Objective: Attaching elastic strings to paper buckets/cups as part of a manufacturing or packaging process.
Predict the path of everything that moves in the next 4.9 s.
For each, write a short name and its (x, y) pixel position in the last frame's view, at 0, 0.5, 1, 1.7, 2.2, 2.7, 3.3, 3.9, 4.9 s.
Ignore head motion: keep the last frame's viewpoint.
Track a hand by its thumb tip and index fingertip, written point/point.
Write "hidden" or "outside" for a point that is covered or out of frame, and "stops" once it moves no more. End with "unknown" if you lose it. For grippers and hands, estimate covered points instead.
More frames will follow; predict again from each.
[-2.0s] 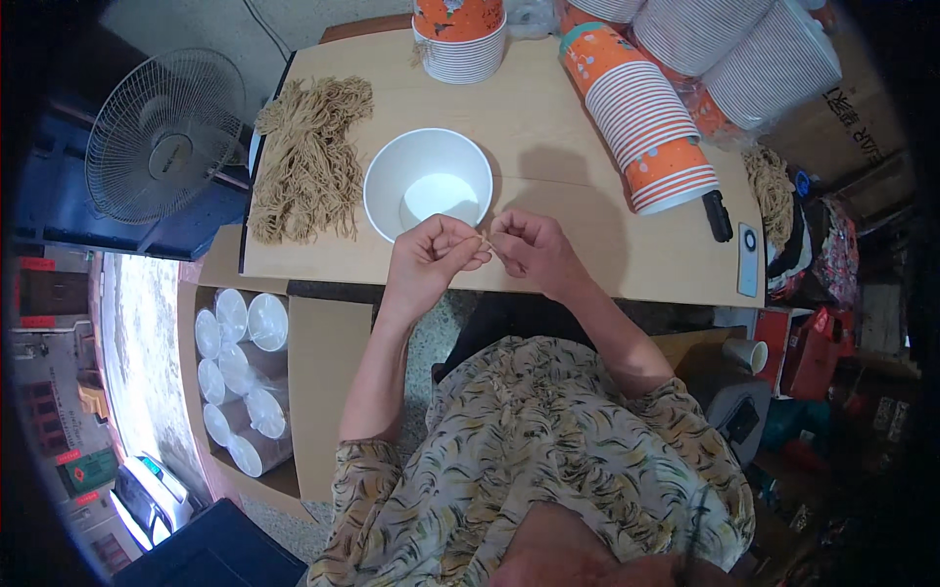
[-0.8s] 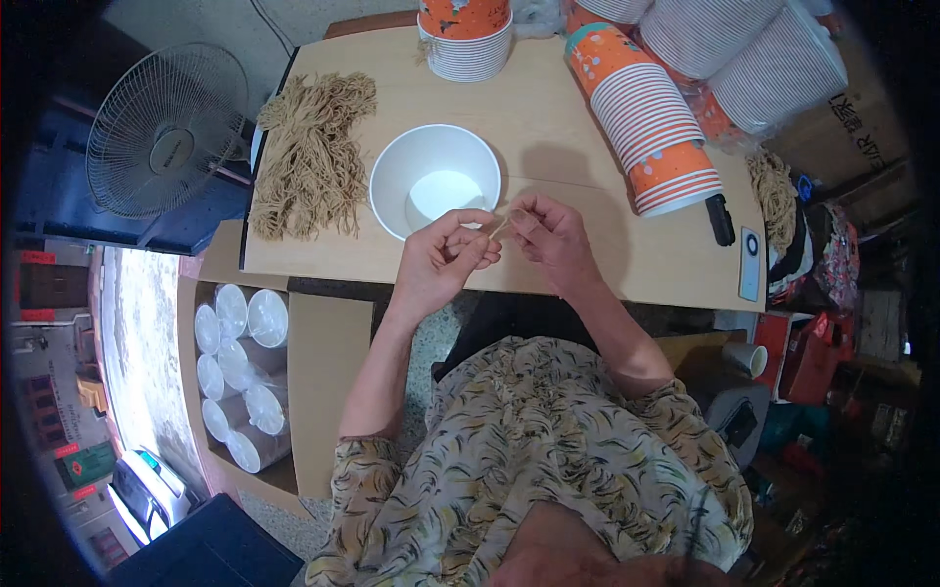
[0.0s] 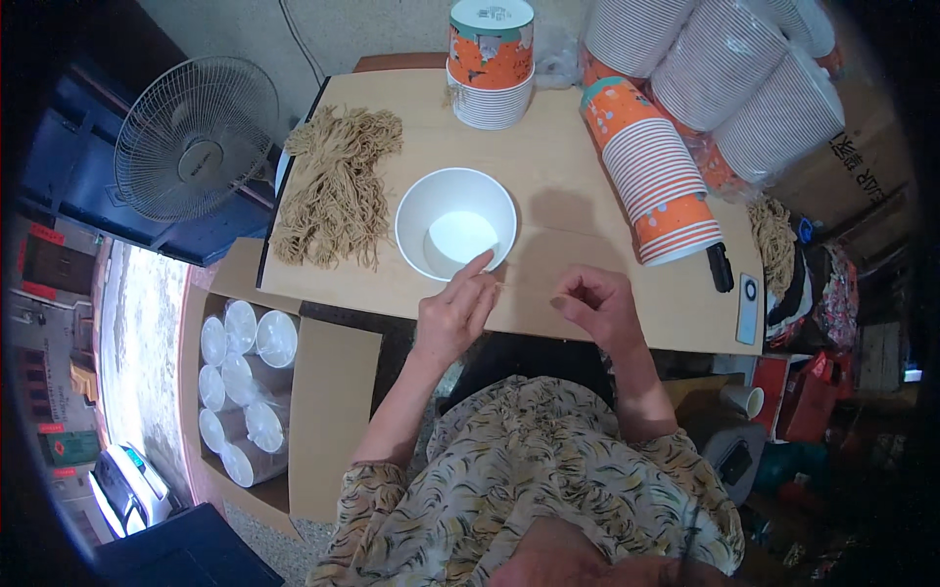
orange paper bucket with white inside: (455, 223) (455, 223) (455, 223) (455, 223) (455, 223) (455, 223) (455, 223) (440, 205) (477, 234)
tan elastic string: (524, 292) (575, 236) (573, 205) (526, 249) (512, 300) (514, 292) (553, 174) (477, 198) (504, 235)
left hand: (493, 290)/(492, 281) (430, 280)/(430, 256) (536, 305)/(544, 293) (535, 334)/(530, 332) (495, 311)/(495, 308) (505, 301)/(503, 294) (413, 234)/(420, 208) (413, 273)/(423, 256) (447, 307)/(452, 288)
right hand: (553, 302)/(561, 304) (610, 267)/(603, 247) (621, 264)/(600, 247) (577, 267)/(576, 250) (522, 308)/(524, 301) (523, 300)/(511, 285) (592, 171)/(588, 172) (471, 237)/(474, 244) (485, 293)/(492, 291)

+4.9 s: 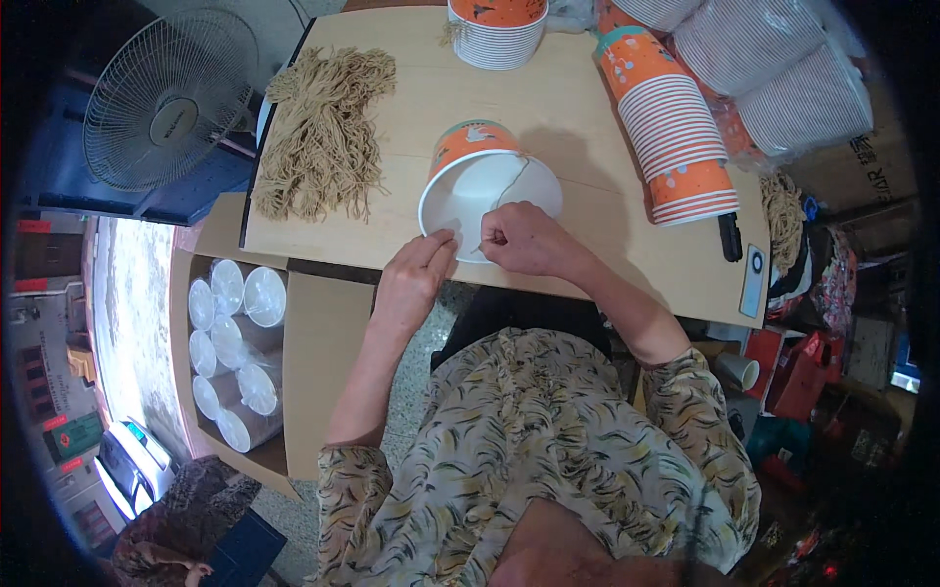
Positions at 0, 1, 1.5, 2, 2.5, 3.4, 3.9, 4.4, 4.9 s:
orange paper bucket with white inside: (482, 183) (479, 157) (496, 167) (503, 169) (506, 172) (489, 163) (501, 172) stops
tan elastic string: (510, 185) (491, 146) (491, 162) (491, 165) (481, 170) (485, 168) (496, 190) (509, 179) (503, 185)
left hand: (446, 263)/(452, 243) (470, 230)/(469, 193) (485, 233)/(488, 206) (490, 236)/(491, 219) (499, 244)/(507, 219) (481, 198)/(477, 179) (490, 196)/(491, 193) (487, 201)/(500, 194) (480, 194)/(491, 207)
right hand: (488, 247)/(495, 244) (497, 228)/(485, 207) (504, 250)/(496, 241) (502, 238)/(492, 234) (538, 238)/(541, 231) (496, 251)/(501, 249) (501, 200)/(510, 190) (520, 183)/(522, 186) (518, 180)/(517, 184)

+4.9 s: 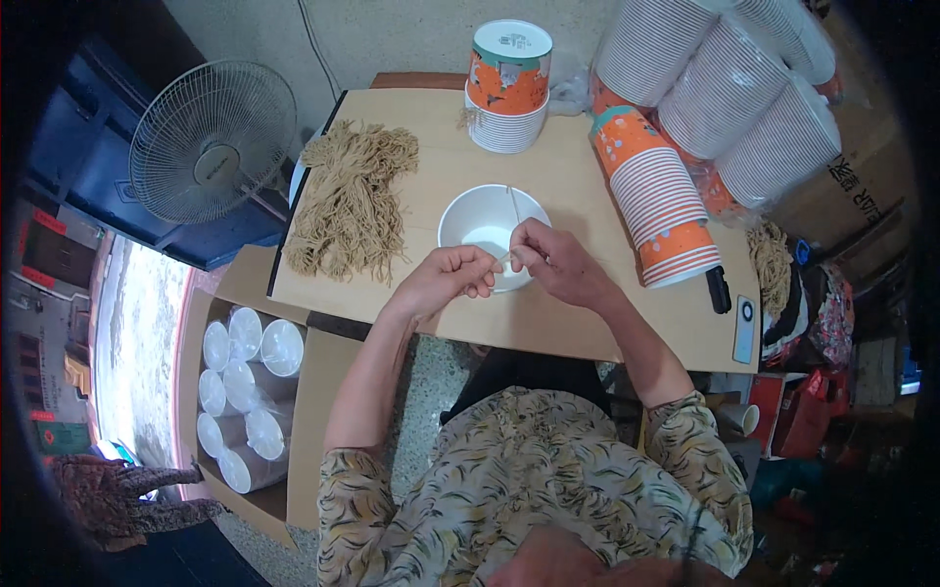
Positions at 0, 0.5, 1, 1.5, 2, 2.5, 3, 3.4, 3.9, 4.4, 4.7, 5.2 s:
left hand: (489, 262)/(498, 273) (486, 263)/(492, 260) (489, 261)/(492, 256) (486, 261)/(489, 259) (492, 264)/(495, 260) (496, 262)/(494, 255) (497, 263)/(496, 256) (495, 266)/(492, 254) (495, 271)/(497, 262) (498, 268)/(496, 262) (496, 269)/(497, 262) (501, 270)/(503, 269)
right hand: (521, 249)/(520, 252) (509, 239)/(509, 244) (506, 233)/(507, 246) (513, 238)/(512, 242) (503, 243)/(502, 246) (503, 247)/(507, 256) (503, 251)/(511, 260) (503, 250)/(514, 264) (502, 253)/(514, 266) (505, 251)/(512, 258) (519, 253)/(516, 250) (519, 280)/(520, 273)

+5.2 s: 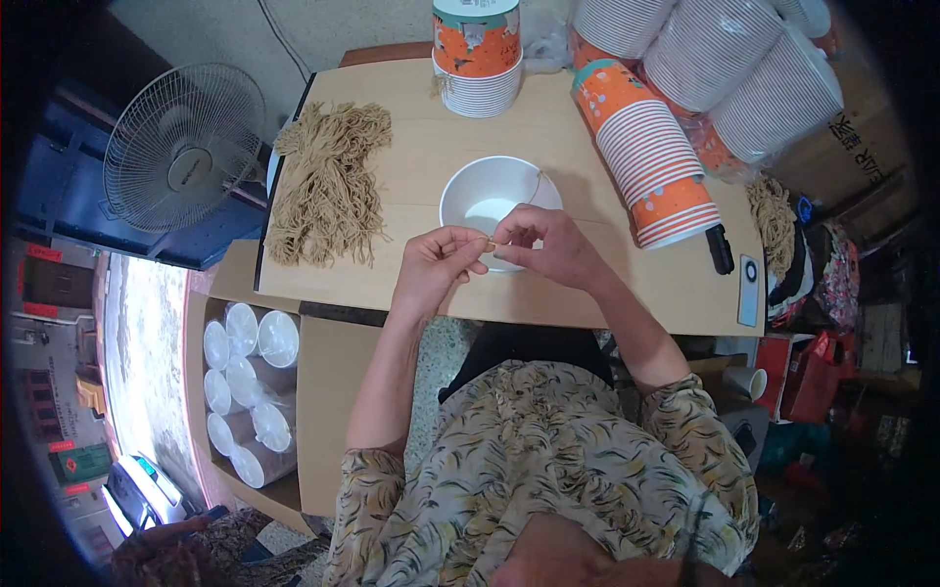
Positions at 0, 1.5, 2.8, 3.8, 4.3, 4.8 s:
tan elastic string: (493, 239) (499, 235) (505, 246) (500, 231) (496, 249) (530, 227)
left hand: (481, 242)/(484, 241) (489, 249)/(490, 242) (492, 251)/(488, 248) (487, 248)/(493, 235) (478, 254)/(478, 252) (474, 271)/(471, 275)
right hand: (502, 252)/(503, 244) (502, 243)/(503, 244) (505, 241)/(502, 241) (506, 219)/(504, 224) (510, 236)/(513, 235) (562, 206)/(559, 211)

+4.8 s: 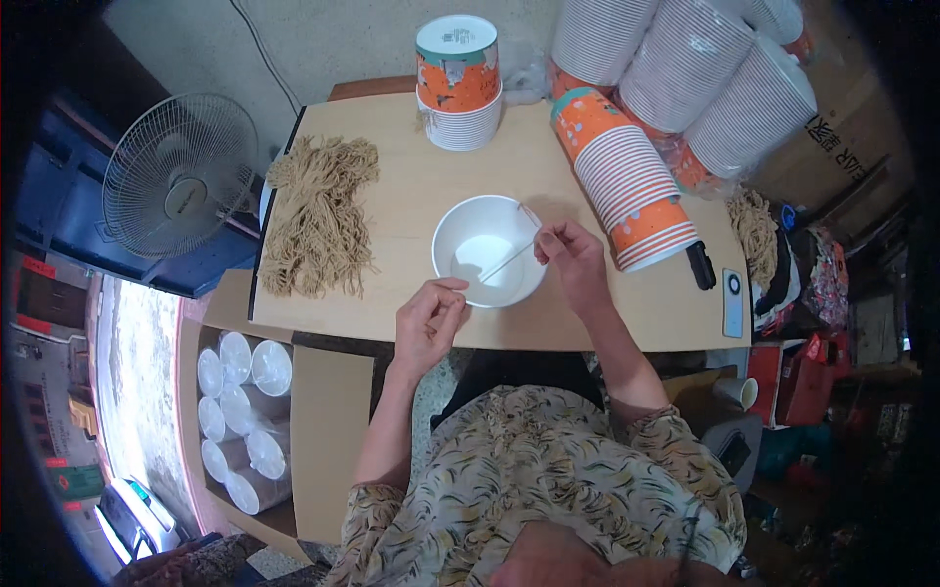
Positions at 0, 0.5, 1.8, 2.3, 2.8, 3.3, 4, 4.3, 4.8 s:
orange paper bucket with white inside: (489, 251) (496, 274) (467, 30) (458, 67) stops
tan elastic string: (511, 257) (417, 239) hidden hidden hidden hidden hidden hidden hidden
orange paper bucket with white inside: hidden hidden hidden hidden hidden (655, 241) (648, 226) (658, 242) (590, 278)
left hand: (460, 301)/(457, 304) (460, 278)/(459, 268) (397, 54)/(403, 46) (410, 122)/(413, 117) (577, 275)/(579, 264) (625, 266)/(629, 251) (623, 241)/(622, 237) (640, 271)/(641, 255) (532, 273)/(540, 244)
right hand: (541, 235)/(539, 241) (445, 244)/(431, 199) (463, 3)/outside (421, 52)/(442, 16) (675, 237)/(681, 226) (684, 235)/(691, 232) (671, 224)/(678, 220) (682, 242)/(692, 244) (635, 326)/(636, 235)

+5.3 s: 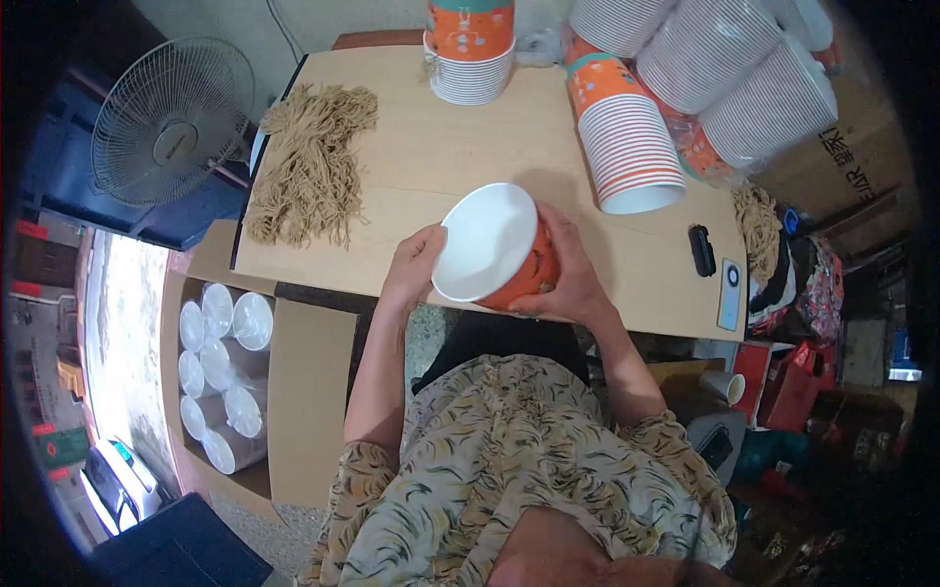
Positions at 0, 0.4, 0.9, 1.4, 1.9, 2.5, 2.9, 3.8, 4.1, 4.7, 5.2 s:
orange paper bucket with white inside: (495, 247) (465, 233) (457, 232) (455, 238) (463, 252) (465, 251) (477, 181) stops
tan elastic string: hidden hidden hidden hidden hidden hidden hidden (365, 215) (429, 247) (433, 255) (516, 286)
left hand: (438, 229)/(455, 234) (410, 215)/(439, 211) (411, 222)/(436, 220) (419, 230)/(438, 222) (435, 233)/(451, 226) (443, 239)/(456, 221) (473, 243)/(478, 231) (361, 227)/(359, 219) (457, 287)/(460, 281) (501, 292)/(499, 284) (496, 290)/(502, 283)
right hand: (513, 304)/(544, 201) (461, 277)/(498, 195) (455, 279)/(490, 198) (452, 287)/(482, 207) (456, 280)/(469, 218) (465, 278)/(472, 228) (483, 348)/(479, 343) (490, 308)/(486, 307) (468, 291)/(460, 276) (501, 301)/(500, 293) (531, 293)/(524, 287)

